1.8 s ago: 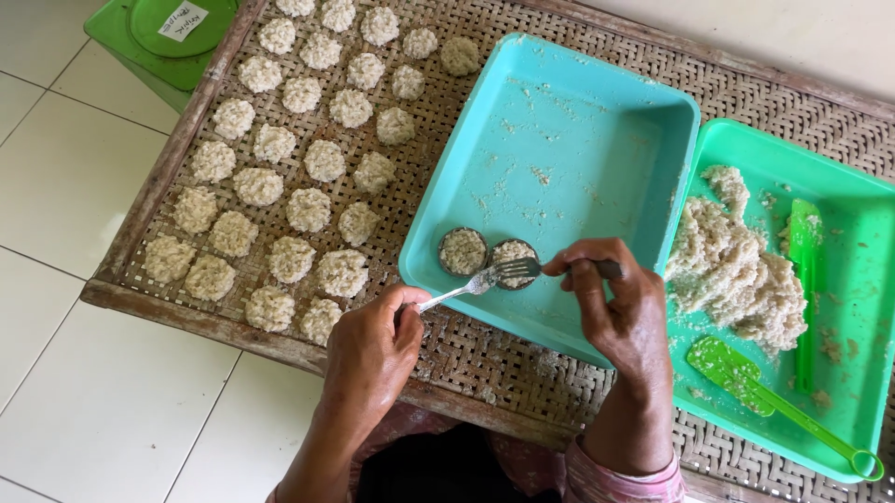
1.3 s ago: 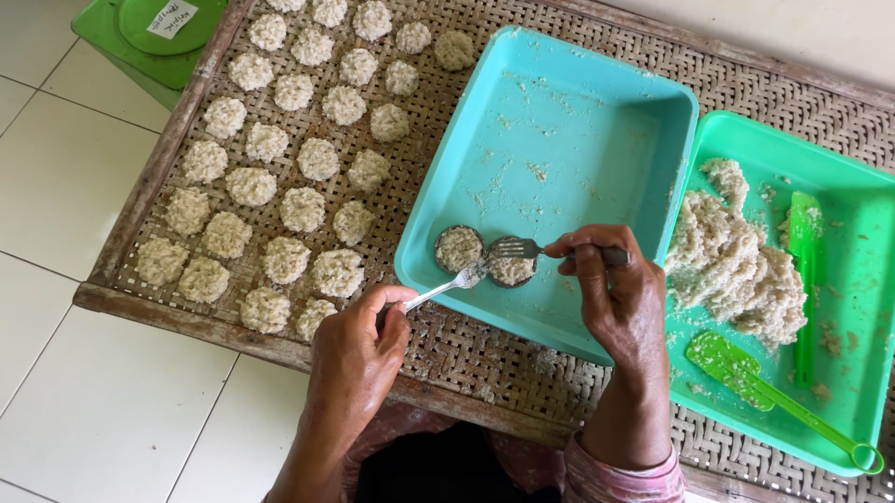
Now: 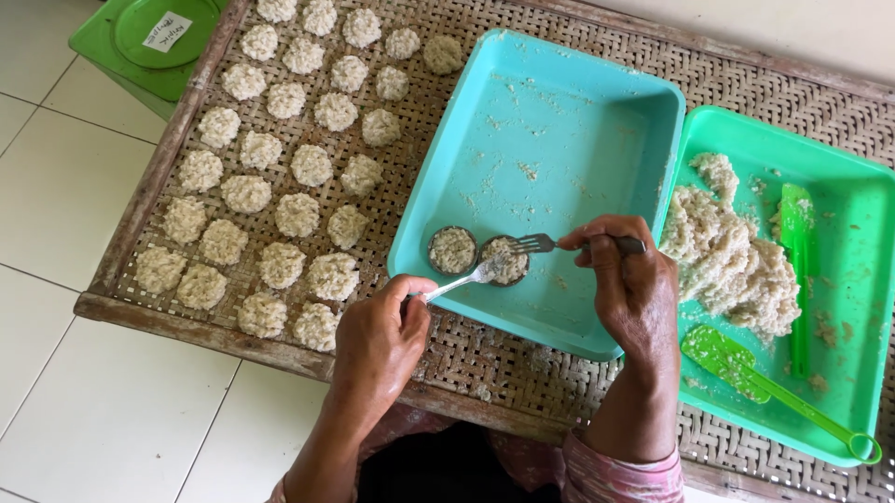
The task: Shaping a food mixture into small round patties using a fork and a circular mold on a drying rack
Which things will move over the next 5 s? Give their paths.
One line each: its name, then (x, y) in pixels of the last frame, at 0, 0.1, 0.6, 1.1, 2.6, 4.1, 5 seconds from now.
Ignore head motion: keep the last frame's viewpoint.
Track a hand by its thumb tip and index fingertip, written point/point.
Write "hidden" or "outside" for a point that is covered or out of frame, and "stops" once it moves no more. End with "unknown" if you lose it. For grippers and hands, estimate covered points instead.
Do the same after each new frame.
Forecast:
silver metal fork: (456, 284) (452, 285) (441, 290) (443, 292) (449, 287) (443, 291) (379, 283)
silver metal fork: (573, 243) (576, 247) (575, 256) (559, 262) (580, 256) (573, 258) (483, 254)
left hand: (422, 305)/(425, 289) (416, 309)/(419, 293) (405, 314)/(409, 297) (404, 322)/(409, 302) (415, 310)/(419, 294) (410, 314)/(410, 295) (347, 315)/(348, 294)
right hand: (593, 236)/(588, 235) (596, 237)/(589, 237) (604, 249)/(594, 248) (583, 250)/(573, 251) (603, 243)/(595, 244) (599, 246)/(591, 247) (494, 261)/(491, 247)

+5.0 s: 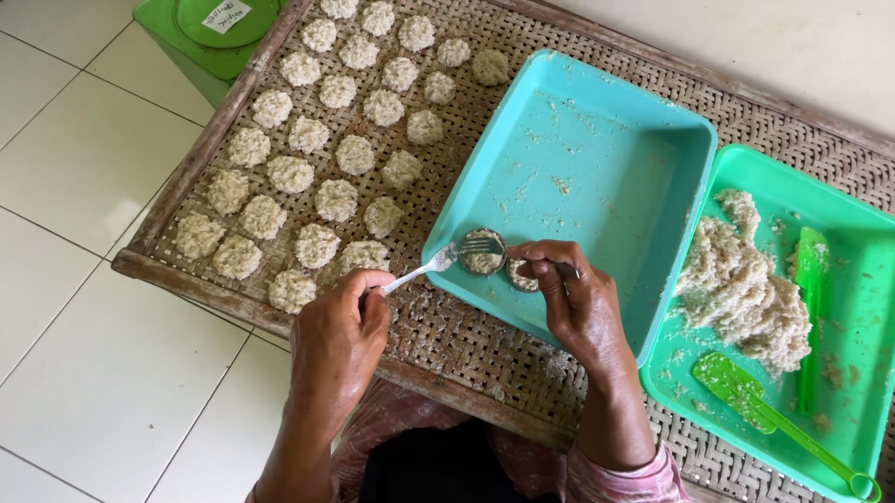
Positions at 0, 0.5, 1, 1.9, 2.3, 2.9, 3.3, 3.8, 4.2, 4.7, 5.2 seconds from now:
silver metal fork: (413, 274) (431, 281) (424, 275) (412, 276) (410, 277) (414, 278) (424, 279) (429, 278) (428, 276) (431, 272) (452, 286)
silver metal fork: (522, 256) (561, 259) (552, 252) (530, 250) (523, 257) (541, 257) (545, 258) (527, 255) (528, 258) (561, 260) (566, 252)
left hand: (379, 301)/(382, 282) (401, 307)/(402, 287) (391, 294)/(404, 282) (378, 305)/(381, 286) (374, 306)/(379, 285) (381, 308)/(383, 286) (393, 305)/(395, 285) (399, 304)/(400, 284) (391, 295)/(403, 283) (391, 295)/(404, 280) (415, 300)/(425, 291)
right hand: (531, 263)/(530, 250) (578, 258)/(574, 253) (573, 251)/(562, 251) (547, 258)/(550, 250) (538, 263)/(537, 255) (560, 259)/(558, 251) (565, 258)/(563, 253) (543, 257)/(543, 249) (551, 259)/(539, 255) (583, 254)/(572, 257) (591, 250)/(580, 251)

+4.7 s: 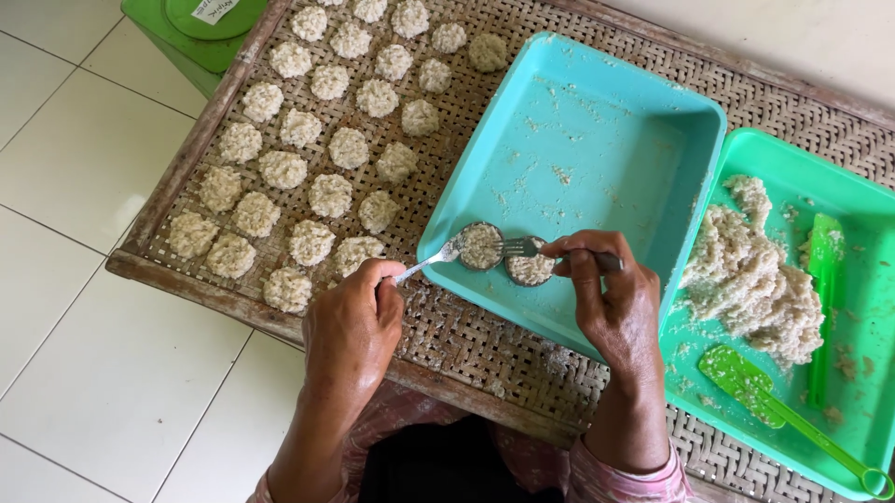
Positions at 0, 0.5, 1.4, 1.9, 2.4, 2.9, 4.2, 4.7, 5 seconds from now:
silver metal fork: (422, 264) (444, 278) (458, 274) (346, 218) (388, 230) (407, 248) stops
silver metal fork: (555, 251) (560, 243) (422, 318) (326, 272) (370, 282) (382, 294) stops
left hand: (381, 288)/(395, 273) (406, 293)/(417, 284) (403, 316)/(430, 297) (331, 284)/(361, 289) (377, 296)/(398, 299) (390, 307)/(409, 308) (393, 304)/(417, 308) stops
right hand: (577, 245)/(567, 248) (586, 240)/(574, 242) (417, 380)/(399, 366) (406, 308)/(344, 301) (477, 232)/(447, 214) (471, 221)/(442, 206) (463, 274)/(432, 231) (459, 237)/(459, 239) (470, 222)/(486, 240)

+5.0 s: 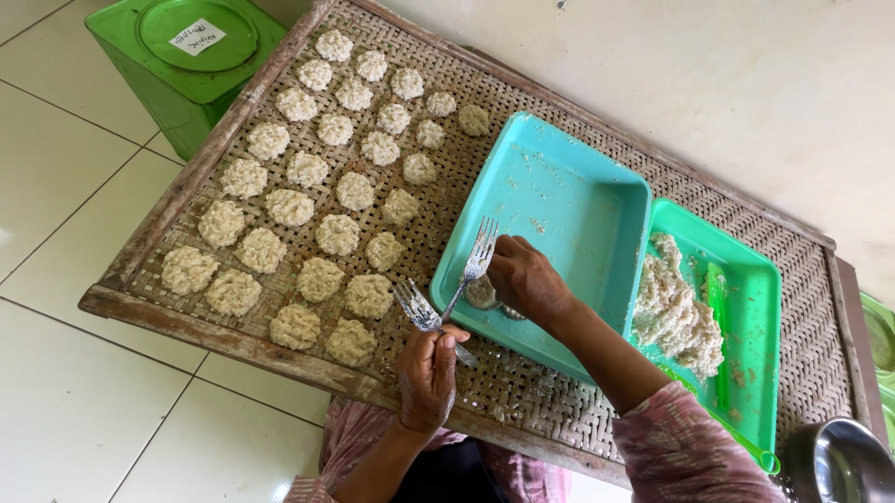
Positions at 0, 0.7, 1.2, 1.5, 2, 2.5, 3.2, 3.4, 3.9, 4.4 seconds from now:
metal ring mold: (484, 285) (485, 237) stops
right hand: (489, 265)/(504, 282) (506, 226)/(502, 218) (517, 222)/(508, 215) (528, 307)/(506, 266) (516, 319)/(509, 272) (518, 321)/(507, 274) (517, 320)/(513, 271) (519, 318)/(513, 273) (515, 318)/(511, 272) (527, 323)/(512, 273)

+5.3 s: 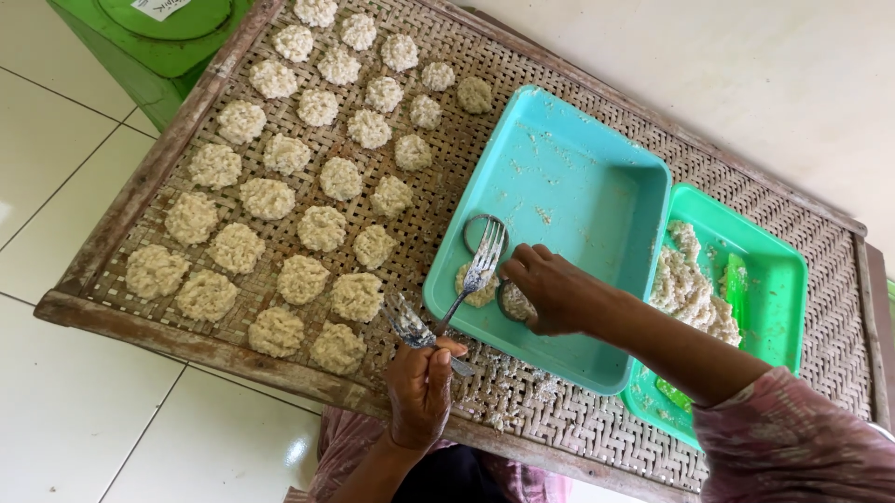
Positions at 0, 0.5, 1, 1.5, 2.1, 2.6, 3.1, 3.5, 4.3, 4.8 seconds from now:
metal ring mold: (520, 299) (522, 298) (522, 298) (523, 296) (526, 294) (525, 296) (542, 274) (532, 240) stops
green plastic spatula with loop handle: (706, 416) (706, 416) (706, 416) (706, 416) (706, 416) (706, 416) (706, 416) (706, 416) (706, 416) (744, 415)
right hand: (541, 316)/(505, 274) (530, 336)/(508, 271) (530, 321)/(508, 271) (532, 325)/(506, 270) (528, 323)/(515, 268) (525, 323)/(513, 271) (536, 303)/(523, 247) (521, 274)/(528, 214) (665, 273)/(652, 232) (743, 419)/(751, 403)

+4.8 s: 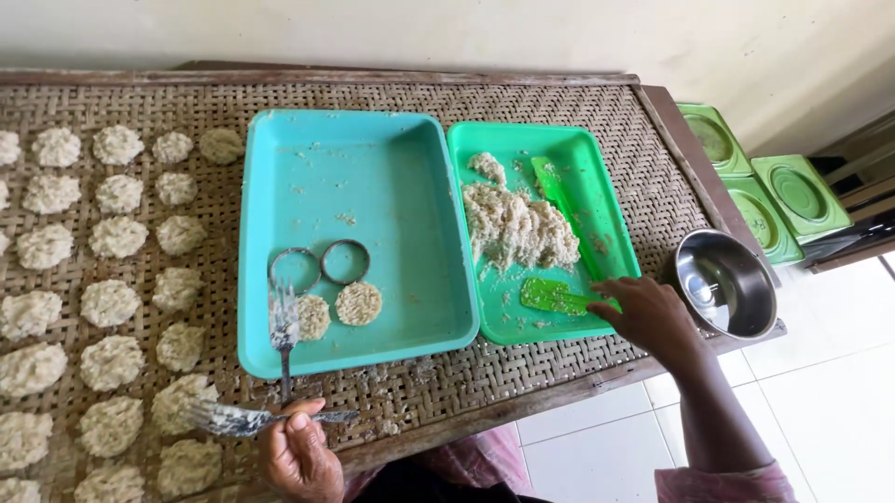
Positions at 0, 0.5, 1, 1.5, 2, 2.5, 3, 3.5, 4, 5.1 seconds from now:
silver metal fork: (285, 356) (286, 353) (290, 354) (290, 356) (295, 344) (238, 346) (241, 342) (246, 337) (250, 332) (255, 329)
silver metal fork: (275, 418) (276, 412) (278, 415) (278, 415) (283, 406) (231, 391) (236, 384) (246, 375) (250, 368) (250, 359)
green plastic spatula with loop handle: (590, 303) (587, 271) (568, 239) (559, 265) (530, 250) (333, 275) (336, 276) (334, 278) (331, 280) (354, 286)
small scoop of rice mixture: hidden hidden hidden (497, 264) (459, 231) (264, 283) stops
left hand: (300, 416)/(313, 421) (299, 411)/(316, 410) (301, 413)/(320, 408) (299, 414)/(317, 409) (304, 411)/(322, 403) (243, 405)/(263, 398) (245, 393)/(269, 390) (251, 384)/(275, 383) (249, 377)/(276, 380) (244, 369)/(275, 378)
right hand: (591, 307)/(595, 288) (595, 282)/(594, 265) (570, 241)/(569, 230) (560, 270)/(548, 256) (545, 267)/(527, 238) (359, 279)/(332, 261) (362, 280)/(331, 264) (360, 287)/(328, 268) (348, 282)/(317, 260) (372, 288)/(351, 269)

